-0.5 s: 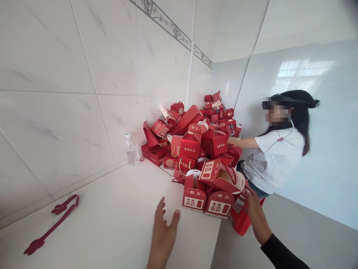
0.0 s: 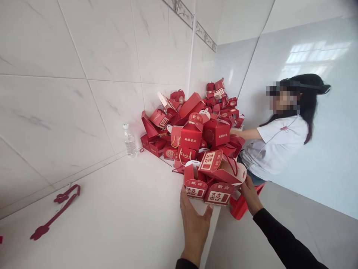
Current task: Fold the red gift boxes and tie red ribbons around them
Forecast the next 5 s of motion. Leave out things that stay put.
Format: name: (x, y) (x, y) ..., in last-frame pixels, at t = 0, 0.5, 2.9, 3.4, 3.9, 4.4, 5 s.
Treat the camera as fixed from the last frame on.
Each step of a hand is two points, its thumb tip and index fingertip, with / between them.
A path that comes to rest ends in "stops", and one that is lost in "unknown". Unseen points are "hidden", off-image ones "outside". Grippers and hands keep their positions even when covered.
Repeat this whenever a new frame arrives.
red double-happiness box with white handle: (195, 184) (184, 185) (136, 189) (99, 170) stops
red double-happiness box with white handle: (218, 194) (208, 197) (159, 195) (126, 180) stops
open red double-happiness box with cord: (216, 167) (209, 169) (111, 188) (70, 181) stops
red double-happiness box with red cord: hidden (231, 184) (184, 195) (146, 154) stops
red gift box with gold lettering: (191, 137) (191, 137) (191, 137) (191, 137) (193, 133) (70, 203) (95, 197)
red gift box with gold emblem and lettering: (216, 133) (216, 133) (216, 133) (216, 133) (211, 148) (204, 166) (151, 173)
left hand: (204, 203)/(182, 187) (196, 201)/(170, 192) (164, 208)/(147, 193) (143, 179)/(122, 169) (200, 145)/(178, 128) (99, 212)/(10, 227) (117, 206)/(97, 204)

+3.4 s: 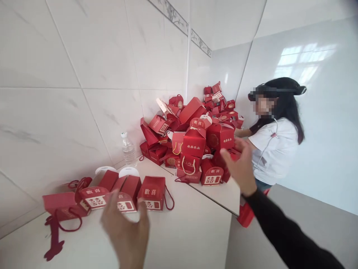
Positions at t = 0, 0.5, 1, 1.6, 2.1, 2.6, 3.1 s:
red gift box with gold lettering: (194, 143) (196, 141) (59, 235) (87, 217) stops
red gift box with gold emblem and lettering: (221, 137) (217, 154) (212, 177) (154, 186) stops
red gift box with cream rope handle: (190, 163) (190, 163) (190, 163) (190, 163) (190, 163) (189, 159) (111, 203)
left hand: (145, 195)/(122, 185) (205, 153)/(180, 136) (96, 242)/outside (116, 227)/(94, 226) (146, 206)/(143, 194) (143, 212)/(141, 198) (95, 241)/(96, 226)

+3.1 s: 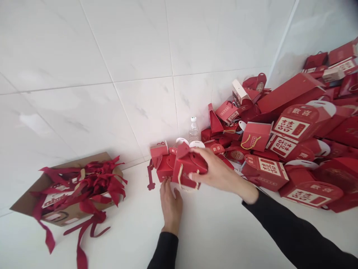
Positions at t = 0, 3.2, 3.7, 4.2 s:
red double-happiness box with white handle: (265, 172) (125, 172) (143, 162) (166, 166)
red gift box with round gold emblem: hidden (211, 200) (206, 182) (212, 178)
left hand: (173, 189)/(172, 179) (112, 171)/(111, 169) (143, 168)/(136, 162) (240, 195)/(241, 176)
right hand: (190, 172)/(186, 150) (216, 209)/(220, 180) (209, 198)/(215, 178) outside

